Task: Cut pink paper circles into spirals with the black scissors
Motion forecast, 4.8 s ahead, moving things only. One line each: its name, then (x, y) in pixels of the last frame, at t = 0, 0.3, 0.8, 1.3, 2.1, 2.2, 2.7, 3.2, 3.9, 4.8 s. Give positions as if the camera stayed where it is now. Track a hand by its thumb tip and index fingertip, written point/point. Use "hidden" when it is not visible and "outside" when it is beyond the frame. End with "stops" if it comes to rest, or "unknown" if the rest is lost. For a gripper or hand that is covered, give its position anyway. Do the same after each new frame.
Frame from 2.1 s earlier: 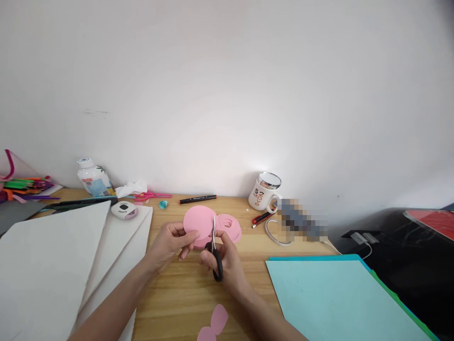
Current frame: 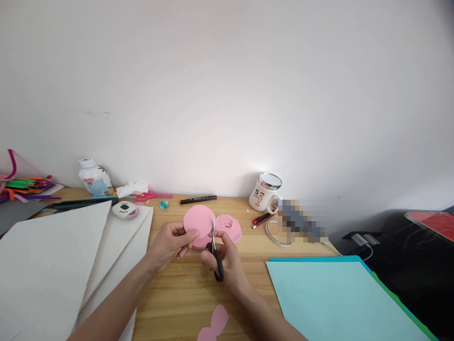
right hand: (200, 252)/(210, 241) (200, 253)/(211, 242) (197, 256)/(207, 245) (197, 260)/(208, 245) (199, 255)/(208, 249) (199, 255)/(208, 249) (198, 261)/(205, 245) stops

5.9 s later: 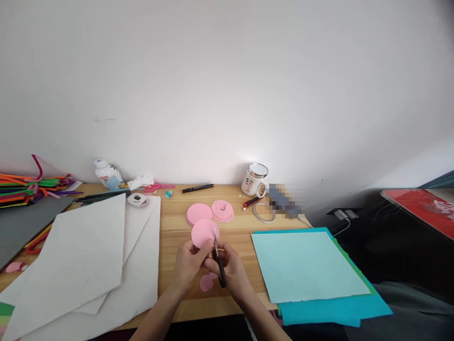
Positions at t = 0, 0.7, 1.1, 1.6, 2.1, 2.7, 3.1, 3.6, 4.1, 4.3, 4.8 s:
black scissors: (217, 257) (218, 259) (219, 258) (219, 258) (219, 257) (220, 254) (219, 254) (219, 255) (219, 256) (219, 255) (216, 232)
pink paper circle: (205, 234) (206, 233) (206, 234) (206, 232) (205, 232) (207, 232) (206, 228) (207, 232) (206, 232) (206, 231) (203, 214)
left hand: (214, 241)/(208, 257) (214, 241)/(211, 256) (215, 243)/(210, 257) (214, 240)/(213, 252) (214, 237)/(211, 253) (215, 237)/(212, 253) (211, 235)/(207, 251) (215, 239)/(214, 250) (213, 238)/(211, 251) (212, 237)/(209, 250) (211, 219)/(208, 229)
right hand: (202, 264)/(210, 252) (205, 264)/(210, 253) (205, 264)/(210, 254) (207, 259)/(211, 255) (206, 258)/(209, 258) (207, 260)/(213, 253) (207, 258)/(213, 253) (205, 263)/(212, 251) (204, 261)/(212, 253) (204, 260)/(212, 254) (206, 238)/(209, 232)

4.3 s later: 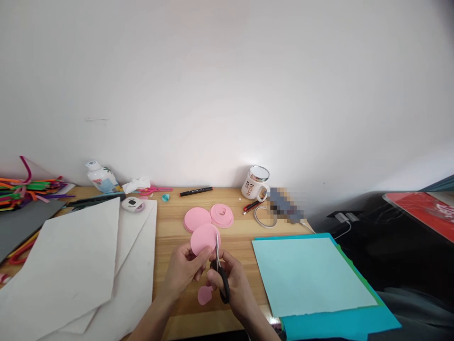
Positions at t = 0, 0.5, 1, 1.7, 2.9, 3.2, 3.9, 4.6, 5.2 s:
black scissors: (219, 267) (215, 240) (216, 238) (217, 237) (217, 241) stops
pink paper circle: (205, 240) (201, 221) stops
left hand: (211, 247)/(208, 261) (210, 226)/(207, 237) (209, 224)/(208, 232) (211, 225)/(210, 232) (213, 229)/(208, 236) (213, 229)/(207, 236) (213, 230)/(207, 237) (214, 230)/(212, 235) (212, 228)/(211, 235)
right hand: (203, 273)/(211, 264) (205, 248)/(208, 241) (205, 243)/(209, 235) (205, 243)/(211, 237) (207, 251)/(212, 239) stops

